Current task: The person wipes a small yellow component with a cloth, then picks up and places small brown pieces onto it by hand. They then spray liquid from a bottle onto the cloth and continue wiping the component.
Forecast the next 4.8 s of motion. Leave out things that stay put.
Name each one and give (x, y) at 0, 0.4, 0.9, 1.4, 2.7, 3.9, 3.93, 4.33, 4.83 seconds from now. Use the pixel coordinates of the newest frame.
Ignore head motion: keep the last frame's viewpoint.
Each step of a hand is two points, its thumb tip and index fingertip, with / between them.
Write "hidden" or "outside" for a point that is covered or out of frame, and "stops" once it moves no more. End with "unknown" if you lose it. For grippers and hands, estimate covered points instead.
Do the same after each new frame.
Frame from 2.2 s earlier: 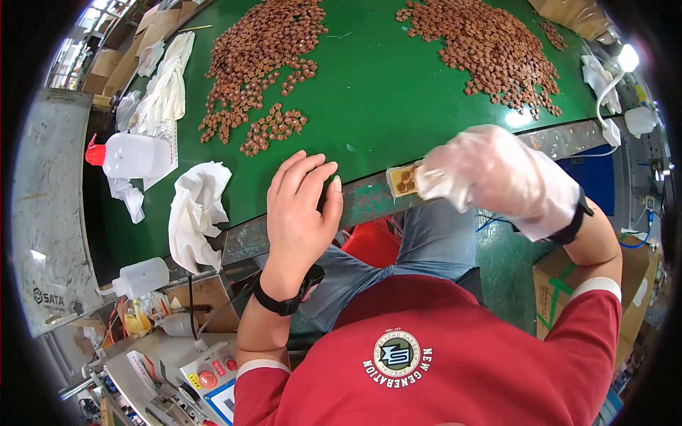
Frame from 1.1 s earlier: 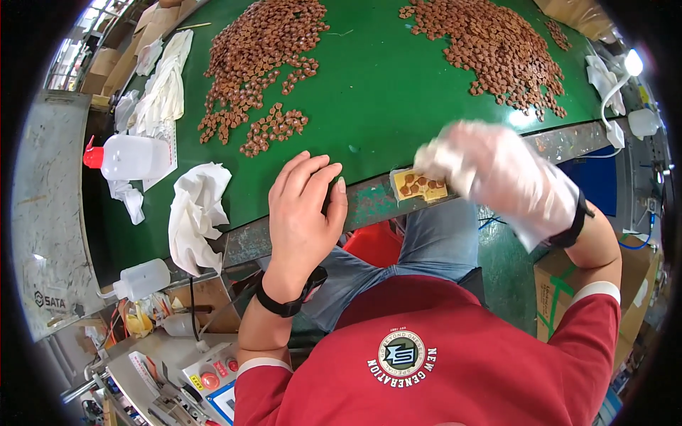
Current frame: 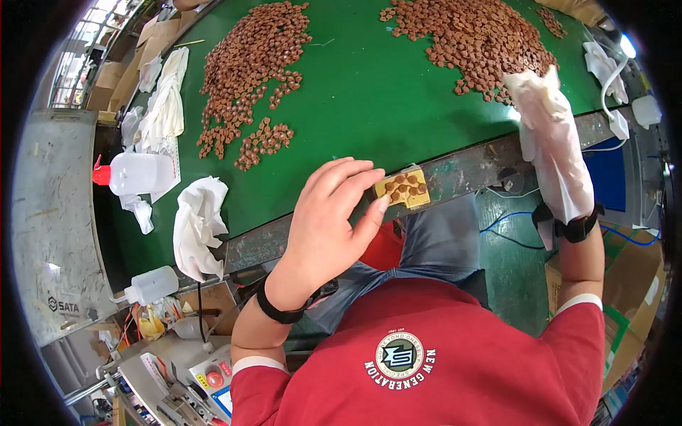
white wiping cloth: (532, 89) (569, 109) (450, 172) (512, 112) (558, 99) (564, 99) stops
bunch of small brown pieces: hidden hidden hidden hidden hidden (395, 190) (402, 191) (412, 188) (412, 182)
right hand: (525, 88)/(511, 89) (574, 102)/(554, 98) (444, 180)/(437, 155) (496, 114)/(491, 106) (555, 89)/(538, 88) (556, 93)/(546, 80) stops

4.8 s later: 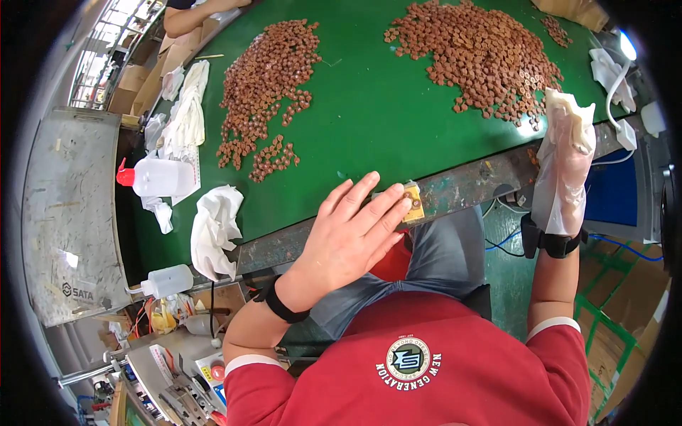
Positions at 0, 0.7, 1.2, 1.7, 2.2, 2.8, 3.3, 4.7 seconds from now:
white wiping cloth: (569, 117) (563, 127) (558, 130) (562, 115) (546, 127) (432, 193) (431, 190) (370, 232)
bunch of small brown pieces: (409, 200) (401, 205) (394, 209) stops
left hand: (394, 236)/(405, 202) (427, 248)/(420, 190) (369, 210)/(346, 174) (350, 203)/(349, 175) (344, 205)/(343, 180) (333, 210)/(328, 182) (336, 211)/(331, 183) (334, 205)/(332, 180)
right hand: (560, 111)/(548, 100) (555, 117)/(545, 118) (546, 113)/(541, 122) (561, 106)/(559, 93) (552, 116)/(541, 106) (424, 190)/(425, 169) (412, 202)/(425, 181) (389, 225)/(371, 210)

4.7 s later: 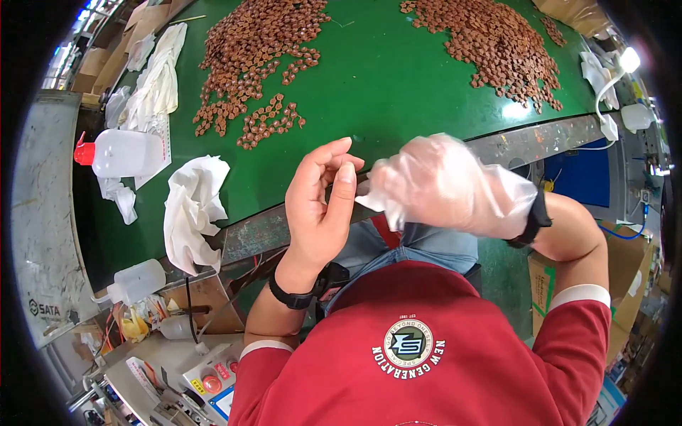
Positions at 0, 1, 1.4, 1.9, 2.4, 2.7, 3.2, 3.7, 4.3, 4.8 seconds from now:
white wiping cloth: (384, 202) (451, 146) (399, 194) (384, 204) (401, 189) (454, 152) (418, 176) (390, 192) (394, 163) (419, 120)
right hand: (403, 195)/(387, 178) (442, 146)/(444, 141) (411, 191)/(407, 170) (400, 205)/(399, 185) (411, 192)/(411, 173) (436, 159)/(445, 141) (404, 181)/(410, 158) (404, 187)/(410, 169) (401, 167)/(414, 153) (424, 141)/(426, 120)

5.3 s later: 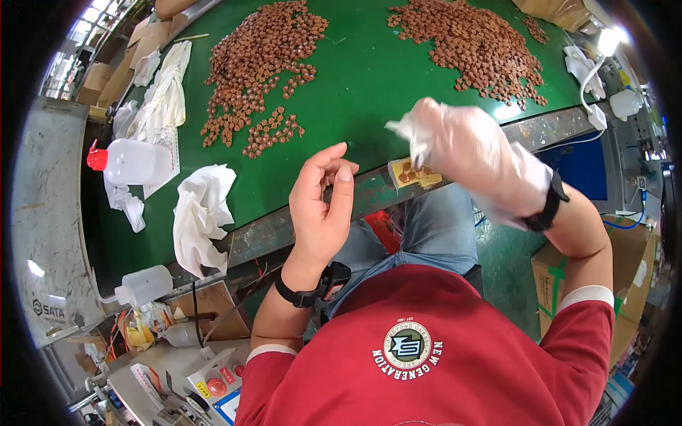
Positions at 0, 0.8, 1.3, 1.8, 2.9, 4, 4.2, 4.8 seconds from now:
white wiping cloth: (412, 135) (417, 120) (534, 96) (536, 102) (420, 120) (441, 175) (400, 171) (465, 125)
right hand: (410, 154)/(414, 130) (427, 124)/(434, 111) (538, 95)/(515, 82) (545, 97)/(524, 82) (418, 135)/(426, 125) (444, 183)/(425, 180) (419, 178)/(398, 173) (471, 144)/(451, 128)

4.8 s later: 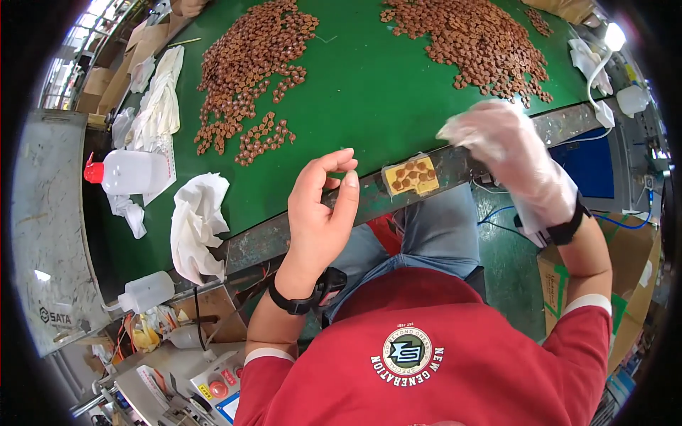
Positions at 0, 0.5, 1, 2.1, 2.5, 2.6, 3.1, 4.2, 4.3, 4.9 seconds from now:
white wiping cloth: (466, 128) (555, 92) (559, 92) (550, 92) (548, 88) (555, 92) (555, 99) stops
left hand: (352, 177)/(348, 154) (402, 190)/(402, 162) (406, 185)/(402, 168) (275, 148)/(273, 122) (272, 145)/(269, 124) (283, 139)/(282, 120) (282, 149)/(278, 144) (286, 134)/(286, 128) (326, 90)/(327, 82) (284, 51)/(281, 26)
right hand: (472, 147)/(451, 130) (558, 86)/(546, 73) (559, 88)/(550, 73) (552, 89)/(544, 73) (549, 87)/(541, 70) (554, 86)/(545, 71) (542, 93)/(537, 79) stops

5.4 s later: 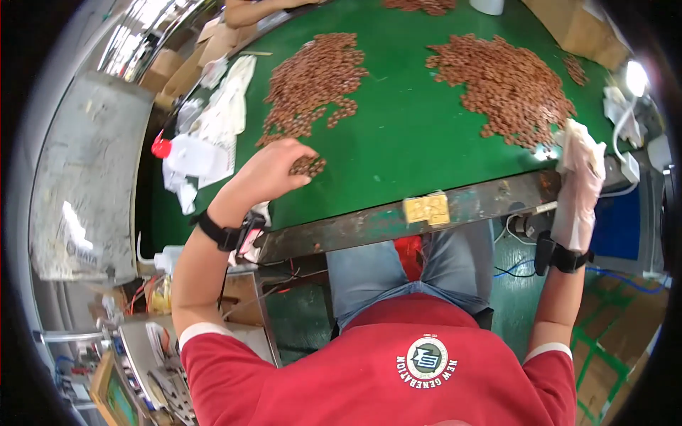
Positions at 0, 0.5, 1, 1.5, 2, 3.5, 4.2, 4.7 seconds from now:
white wiping cloth: (580, 145) (572, 142) (572, 150) (572, 137) (575, 144) (398, 49) (397, 64) (381, 60)
bunch of small brown pieces: (308, 166) (313, 171) (330, 143) (378, 183) (419, 208) stops
left hand: (302, 182)/(310, 155) (309, 179)/(316, 162) (335, 155)/(332, 147) (402, 191)/(400, 182) (426, 214)/(415, 196) (389, 97)/(376, 70) (389, 86)/(378, 77) (383, 84)/(371, 72)
right hand: (569, 142)/(568, 126) (573, 136)/(570, 120) (572, 148)/(565, 130) (567, 136)/(562, 122) (567, 141)/(567, 130) (407, 48)/(386, 49) (426, 54)/(402, 51) (425, 38)/(392, 47)

